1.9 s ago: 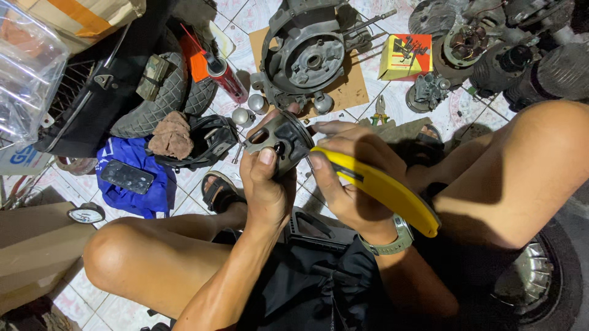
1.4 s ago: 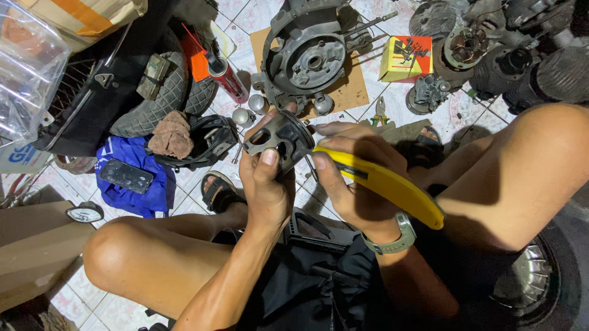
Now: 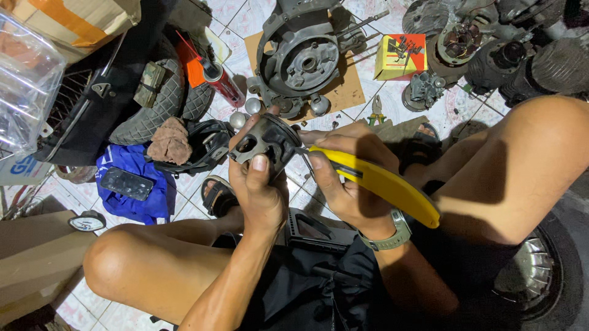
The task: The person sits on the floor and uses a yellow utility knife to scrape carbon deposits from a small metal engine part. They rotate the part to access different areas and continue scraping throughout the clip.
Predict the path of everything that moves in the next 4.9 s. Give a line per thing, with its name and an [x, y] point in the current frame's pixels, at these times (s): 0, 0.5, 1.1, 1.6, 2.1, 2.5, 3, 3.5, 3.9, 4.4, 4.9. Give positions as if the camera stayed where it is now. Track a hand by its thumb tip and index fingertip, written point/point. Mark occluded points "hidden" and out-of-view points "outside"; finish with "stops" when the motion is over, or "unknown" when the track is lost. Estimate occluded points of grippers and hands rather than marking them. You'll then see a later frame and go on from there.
metal engine piston: [268, 144] [265, 145] [266, 146] [273, 143] [277, 140] [281, 138] [285, 136] [297, 147] [299, 147] [302, 146] [303, 145]
yellow utility knife: [377, 180] [373, 182] [376, 186] [384, 187] [388, 189] [384, 195] [386, 189] [407, 176] [413, 172] [400, 174] [402, 175]
left hand: [264, 159]/[256, 118] [261, 160]/[251, 119] [260, 164]/[251, 118] [266, 162]/[258, 110] [272, 159]/[265, 107] [274, 156]/[270, 105] [286, 156]/[273, 105] [310, 168]/[275, 105] [312, 164]/[278, 111] [317, 165]/[280, 112] [317, 165]/[281, 113]
right hand: [316, 155]/[319, 144] [312, 160]/[316, 147] [309, 160]/[314, 152] [323, 158]/[325, 150] [326, 161]/[329, 150] [323, 167]/[327, 152] [319, 155]/[327, 144] [351, 140]/[354, 133] [356, 135]/[358, 130] [341, 139]/[349, 128] [337, 143]/[345, 132]

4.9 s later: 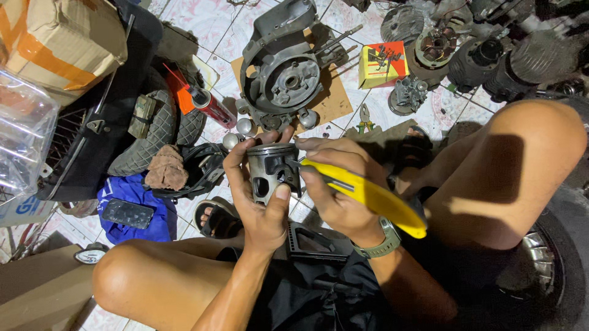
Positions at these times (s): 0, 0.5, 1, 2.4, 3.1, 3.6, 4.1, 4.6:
yellow utility knife: [366, 193] [385, 178] [375, 184] [381, 181] [377, 184] [382, 179] [382, 179] [379, 183]
left hand: [288, 190]/[251, 142] [276, 190]/[256, 138] [280, 191]/[264, 135] stops
right hand: [302, 168]/[309, 156] [325, 153]/[326, 146] [306, 168]/[315, 156] [312, 167]/[318, 157] [308, 171]/[314, 161] [312, 166]/[319, 154] [312, 171]/[319, 159] [309, 169]/[314, 159]

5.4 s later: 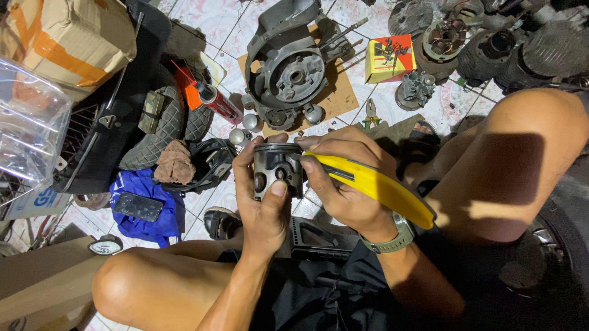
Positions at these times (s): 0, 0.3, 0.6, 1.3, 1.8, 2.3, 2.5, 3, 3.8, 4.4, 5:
metal engine piston: [278, 170] [279, 169] [278, 167] [277, 168] [268, 166] stops
yellow utility knife: [373, 184] [373, 172] [366, 158] [375, 139] [365, 152] [360, 141] [360, 144] [359, 143] [360, 146] [362, 149] [363, 154]
left hand: [281, 186]/[259, 142] [281, 181]/[261, 146] [281, 175]/[259, 147] [276, 174]/[262, 146] [263, 165]/[260, 145] [263, 161]/[260, 139] [262, 158]/[258, 134] [263, 160]/[261, 132] [270, 163]/[265, 133] [271, 163]/[266, 133] [273, 163]/[270, 132]
right hand: [305, 159]/[313, 149] [305, 150]/[311, 144] [302, 143]/[308, 138] [317, 137]/[321, 127] [313, 150]/[318, 130] [312, 143]/[311, 131] [307, 145]/[305, 134] [306, 149]/[304, 139] [305, 148]/[299, 139] [303, 152]/[302, 143] [304, 156]/[303, 145]

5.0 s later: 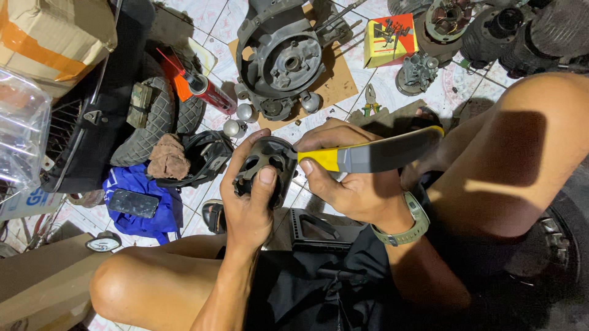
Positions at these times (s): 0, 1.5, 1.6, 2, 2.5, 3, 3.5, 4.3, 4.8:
metal engine piston: [266, 171] [265, 169] [264, 163] [257, 157] [260, 150] [250, 159] [242, 168] [238, 165] [235, 168]
yellow utility knife: [369, 157] [366, 178] [358, 176] [359, 168] [360, 170] [346, 190] [328, 206] [309, 222] [310, 230]
left hand: [270, 168]/[265, 131] [228, 157]/[245, 149] [232, 157]/[239, 140] [240, 164]/[249, 123] [245, 167]/[242, 120] [209, 160]/[228, 145] [191, 155]/[235, 139] [200, 156]/[224, 142] [197, 162]/[220, 147]
right hand: [303, 161]/[302, 148] [312, 165]/[314, 145] [307, 167]/[312, 147] [307, 161]/[313, 139] [313, 163]/[313, 141] [292, 181]/[293, 166] [270, 195]/[273, 181] [259, 202]/[265, 184] [256, 213]/[259, 198]

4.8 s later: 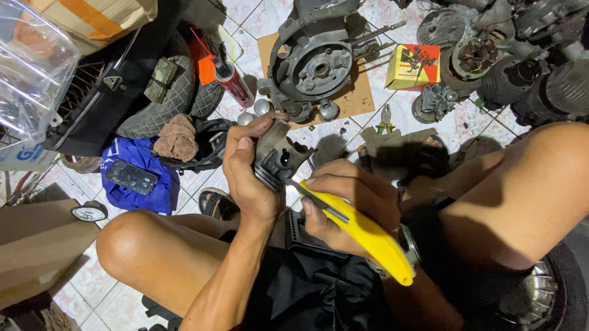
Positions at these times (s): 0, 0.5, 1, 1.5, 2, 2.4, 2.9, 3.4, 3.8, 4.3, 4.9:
yellow utility knife: [358, 226] [360, 223] [365, 222] [362, 230] [362, 230] [361, 227] [371, 224] [371, 229] [369, 225] [364, 229] [369, 224]
right hand: [306, 201]/[311, 187] [312, 195]/[317, 179] [313, 192]/[319, 181] [309, 203]/[315, 186] [305, 206]/[313, 191] [307, 202]/[315, 187] [314, 198]/[323, 182] [313, 202]/[318, 188] [312, 198]/[322, 185] [308, 204]/[317, 187] [306, 195]/[317, 181]

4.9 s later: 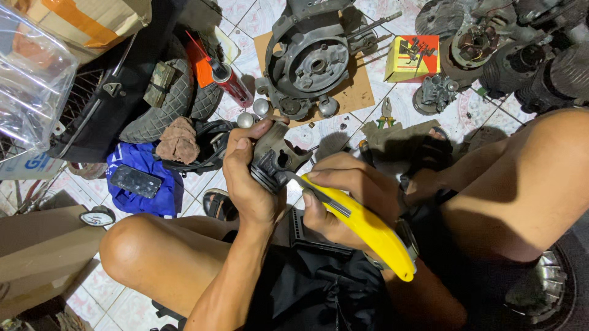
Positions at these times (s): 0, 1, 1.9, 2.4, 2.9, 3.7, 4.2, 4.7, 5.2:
yellow utility knife: [361, 222] [354, 224] [349, 225] [355, 225] [355, 226] [349, 229] [350, 234] [350, 238] [348, 243]
right hand: [298, 194]/[308, 180] [300, 204]/[303, 188] [297, 207]/[302, 183] [303, 203]/[308, 181] [300, 204]/[304, 186] [297, 203]/[303, 181] [293, 211]/[300, 189] [290, 215]/[298, 193] [289, 218]/[298, 194]

